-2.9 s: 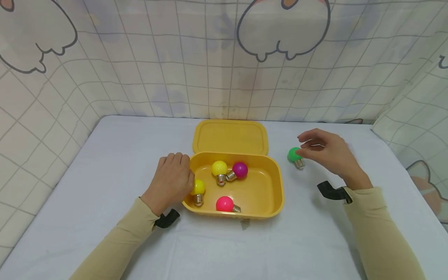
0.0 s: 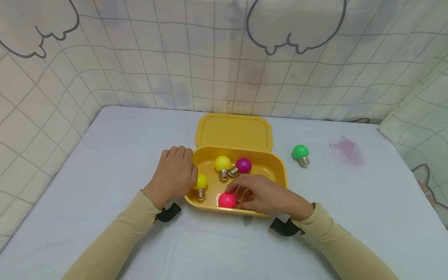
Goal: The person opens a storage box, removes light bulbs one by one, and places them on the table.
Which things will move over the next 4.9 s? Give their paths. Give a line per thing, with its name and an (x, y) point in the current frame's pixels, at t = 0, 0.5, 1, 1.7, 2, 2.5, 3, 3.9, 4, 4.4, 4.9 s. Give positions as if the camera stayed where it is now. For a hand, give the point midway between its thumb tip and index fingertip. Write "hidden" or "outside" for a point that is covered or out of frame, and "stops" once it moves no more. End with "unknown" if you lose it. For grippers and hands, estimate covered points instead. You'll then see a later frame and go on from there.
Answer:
pink light bulb: (228, 201) (229, 201) (230, 201) (231, 199) (231, 196) (234, 194) (253, 177) (307, 142) (312, 140) (318, 141) (319, 144)
right hand: (230, 199) (231, 199) (231, 200) (232, 196) (232, 193) (236, 192) (257, 178) (307, 144) (311, 143) (317, 141) (318, 143)

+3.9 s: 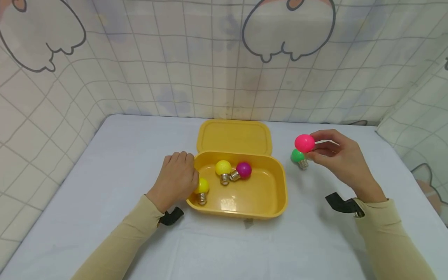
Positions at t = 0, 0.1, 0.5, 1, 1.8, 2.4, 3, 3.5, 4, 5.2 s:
pink light bulb: (305, 144) (309, 143) (315, 143) (316, 146) (315, 151) (314, 154) stops
right hand: (305, 146) (308, 145) (314, 143) (316, 145) (313, 149) (313, 153) (312, 153) (315, 151) (322, 146) (287, 157)

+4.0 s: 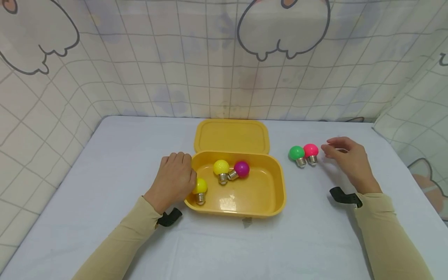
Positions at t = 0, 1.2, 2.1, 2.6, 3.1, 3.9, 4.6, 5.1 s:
purple light bulb: (239, 170) (239, 170) (239, 170) (239, 170) (240, 170) (240, 171) (243, 179) (244, 183)
right hand: (319, 144) (285, 155) (254, 174) (244, 173) (237, 173) (234, 175) (236, 182) (237, 186)

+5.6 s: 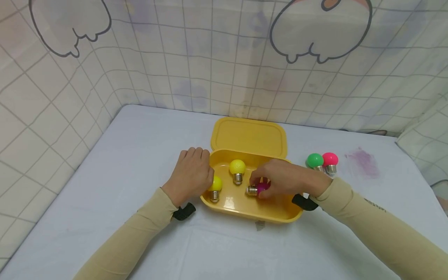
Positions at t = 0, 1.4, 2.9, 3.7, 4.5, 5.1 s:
purple light bulb: (260, 189) (274, 189) (305, 173) (322, 160) (339, 153) (347, 156)
right hand: (253, 192) (268, 187) (303, 168) (321, 153) (338, 147) (346, 149)

